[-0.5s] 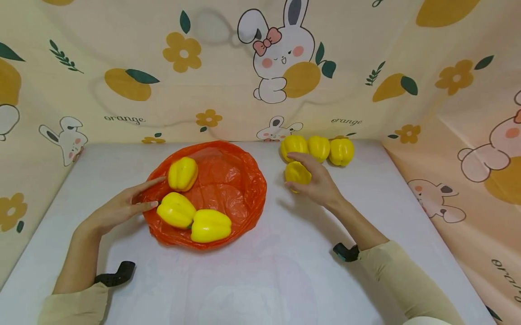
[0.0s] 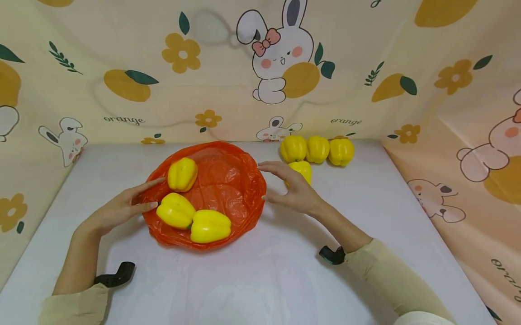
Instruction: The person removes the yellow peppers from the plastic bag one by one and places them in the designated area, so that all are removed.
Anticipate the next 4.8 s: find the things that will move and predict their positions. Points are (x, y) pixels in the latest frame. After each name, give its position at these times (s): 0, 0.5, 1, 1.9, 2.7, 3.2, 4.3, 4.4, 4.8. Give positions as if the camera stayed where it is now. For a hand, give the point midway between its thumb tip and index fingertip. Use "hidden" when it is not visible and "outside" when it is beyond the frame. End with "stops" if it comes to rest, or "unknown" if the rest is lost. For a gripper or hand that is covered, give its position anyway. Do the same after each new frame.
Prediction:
yellow bell pepper: (211, 226) (211, 226) (211, 226) (211, 229) (229, 203) (249, 188) (304, 160) (308, 160) (319, 160)
right hand: (265, 183) (240, 196) (224, 211) (214, 226) (233, 200) (255, 183) (312, 159) (315, 157) (326, 156)

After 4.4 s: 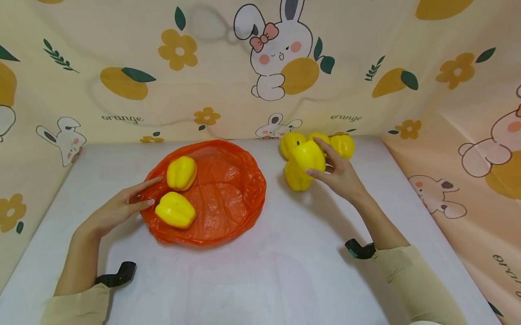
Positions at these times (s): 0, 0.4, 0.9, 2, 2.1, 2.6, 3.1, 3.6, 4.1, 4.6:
yellow bell pepper: (308, 157) (319, 158) (325, 163) (320, 170) stops
right hand: (315, 155) (326, 153) (333, 157) (329, 167) (329, 166) (331, 161) (309, 151) (274, 150) (246, 154) (216, 163)

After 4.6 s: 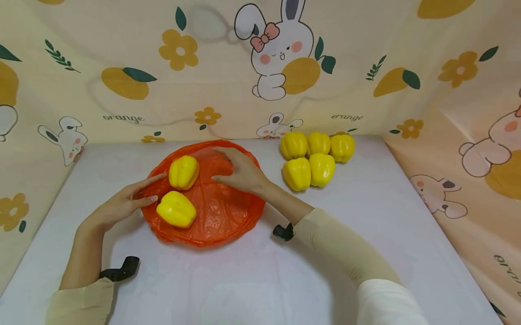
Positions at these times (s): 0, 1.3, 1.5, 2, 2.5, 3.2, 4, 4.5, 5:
yellow bell pepper: (183, 172) (182, 170) (183, 169) (198, 165) (214, 163) (238, 156) (264, 155) (288, 152) (305, 152)
right hand: (217, 163) (189, 167) (190, 167) (206, 163) (221, 160) (246, 152) (272, 152) (297, 150) (314, 151)

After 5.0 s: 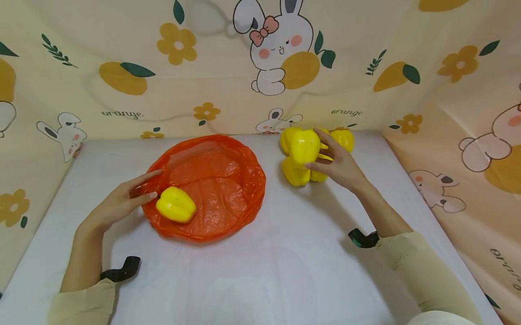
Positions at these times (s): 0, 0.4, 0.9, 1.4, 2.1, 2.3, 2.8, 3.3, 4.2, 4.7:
yellow bell pepper: (304, 148) (316, 150) (334, 150) (347, 153) (350, 162) (348, 166) (346, 169) stops
right hand: (313, 146) (326, 149) (344, 149) (357, 153) (360, 160) (359, 163) (356, 167) (358, 164) (334, 151) (293, 154)

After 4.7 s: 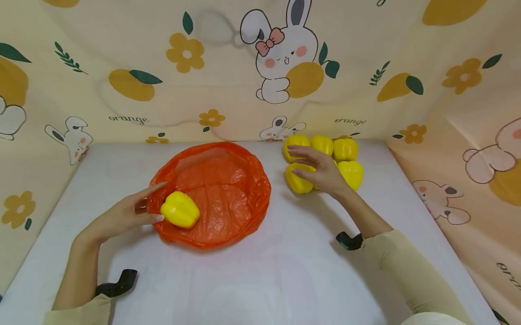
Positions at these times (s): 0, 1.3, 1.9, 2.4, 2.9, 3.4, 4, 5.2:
yellow bell pepper: (180, 209) (180, 209) (180, 209) (180, 209) (182, 207) (188, 201) (203, 192) (248, 187)
right hand: (296, 161) (226, 182) (202, 191) (189, 201) (186, 206) (192, 199) (209, 189) (256, 184)

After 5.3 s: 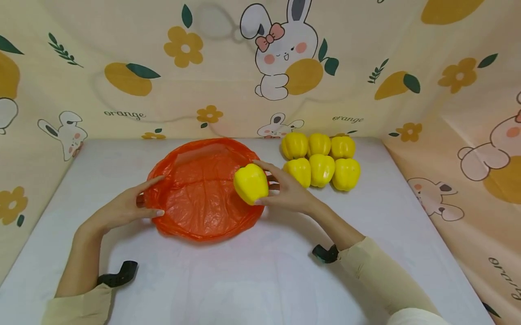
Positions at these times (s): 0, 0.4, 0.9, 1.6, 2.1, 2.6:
yellow bell pepper: (251, 184) (267, 188) (286, 192) (316, 199) stops
right hand: (259, 181) (276, 185) (296, 190) (326, 198) stops

